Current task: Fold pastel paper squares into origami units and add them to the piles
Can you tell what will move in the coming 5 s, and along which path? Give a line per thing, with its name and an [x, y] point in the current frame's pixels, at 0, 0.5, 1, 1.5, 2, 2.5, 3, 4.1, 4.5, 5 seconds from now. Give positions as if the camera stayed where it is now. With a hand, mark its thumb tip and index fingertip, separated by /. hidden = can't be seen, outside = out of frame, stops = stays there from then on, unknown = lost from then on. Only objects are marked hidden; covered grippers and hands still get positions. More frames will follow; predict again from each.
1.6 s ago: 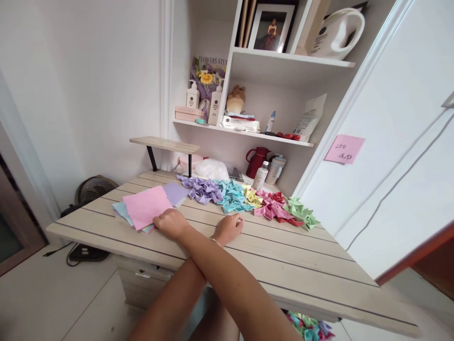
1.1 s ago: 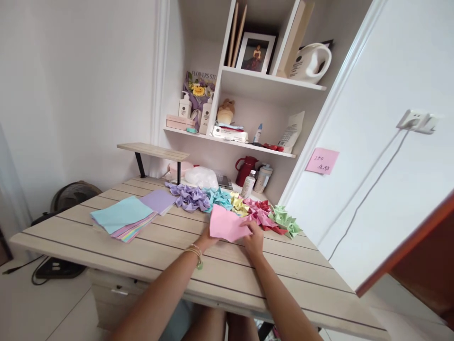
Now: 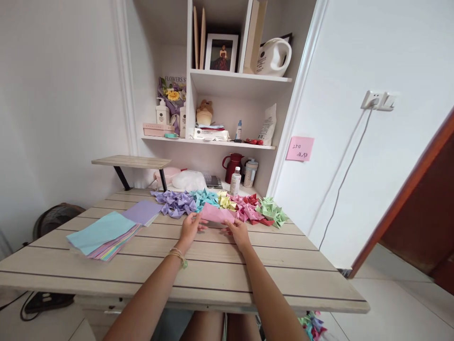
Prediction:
pink paper square: [216, 215] [215, 218] [208, 214] [213, 214] [215, 213] [214, 227] [217, 220] [218, 226] [219, 230] [209, 235]
left hand: [203, 214]/[201, 218] [209, 218]/[199, 213] [212, 221]/[211, 220] [216, 226]/[214, 225] [212, 220]/[206, 214] [213, 225]/[213, 221] [214, 229]/[214, 221] [214, 224]/[215, 224] [215, 224]/[215, 227] [211, 221]/[208, 223]
right hand: [225, 220]/[224, 223] [221, 222]/[226, 211] [215, 230]/[214, 218] [220, 222]/[222, 227] [221, 225]/[222, 223] [217, 232]/[218, 216] [219, 225]/[220, 228] [220, 225]/[217, 223] [221, 231]/[218, 231] [216, 233]/[214, 232]

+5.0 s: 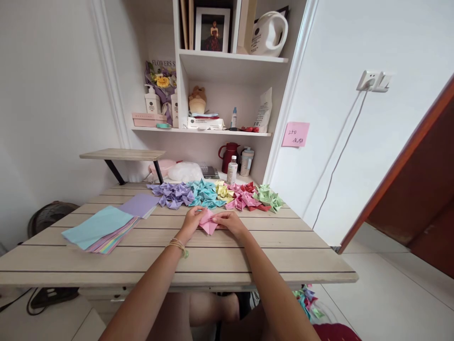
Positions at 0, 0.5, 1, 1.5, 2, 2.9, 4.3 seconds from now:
pink paper square: [208, 223] [218, 219] [218, 213] [216, 211] [213, 217] [216, 211] [211, 214]
right hand: [215, 220]/[213, 220] [220, 210]/[225, 210] [224, 209]/[225, 209] [222, 209]/[220, 209] [215, 220]/[215, 211] [216, 215]/[219, 218] [215, 215]/[220, 208]

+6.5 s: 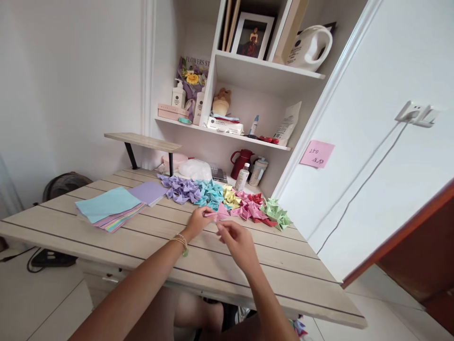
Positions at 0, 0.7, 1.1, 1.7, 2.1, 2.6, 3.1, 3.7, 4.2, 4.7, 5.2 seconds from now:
pink paper square: [220, 215] [215, 206] [215, 215] [217, 218] [218, 219] [219, 217] [219, 216] [219, 221] [218, 222] [212, 217] [217, 217]
right hand: [220, 247]/[211, 238] [217, 212]/[218, 201] [218, 219]/[220, 207] [221, 222]/[220, 207] [221, 222]/[221, 206] [221, 217]/[218, 214] [222, 214]/[221, 216] [218, 220]/[223, 223] [220, 218]/[221, 221] [216, 221]/[215, 216] [221, 219]/[219, 214]

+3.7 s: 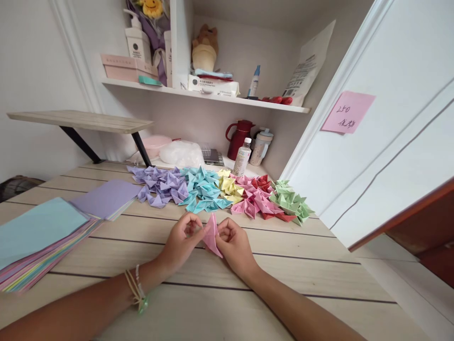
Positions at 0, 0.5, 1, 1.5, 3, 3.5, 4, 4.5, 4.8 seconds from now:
pink paper square: [211, 235] [209, 236] [201, 228] [208, 229] [212, 234] stops
left hand: [208, 228]/[201, 228] [212, 232]/[210, 228] [202, 229]/[203, 223] [207, 225]/[210, 228] [213, 244]/[218, 231] [213, 244]/[219, 231] [213, 246]/[219, 231] [214, 246]/[219, 231] [215, 252]/[220, 231]
right hand: [209, 234]/[218, 236] [212, 231]/[215, 232] [205, 238]/[204, 228] [214, 232]/[210, 222] [216, 240]/[215, 231] stops

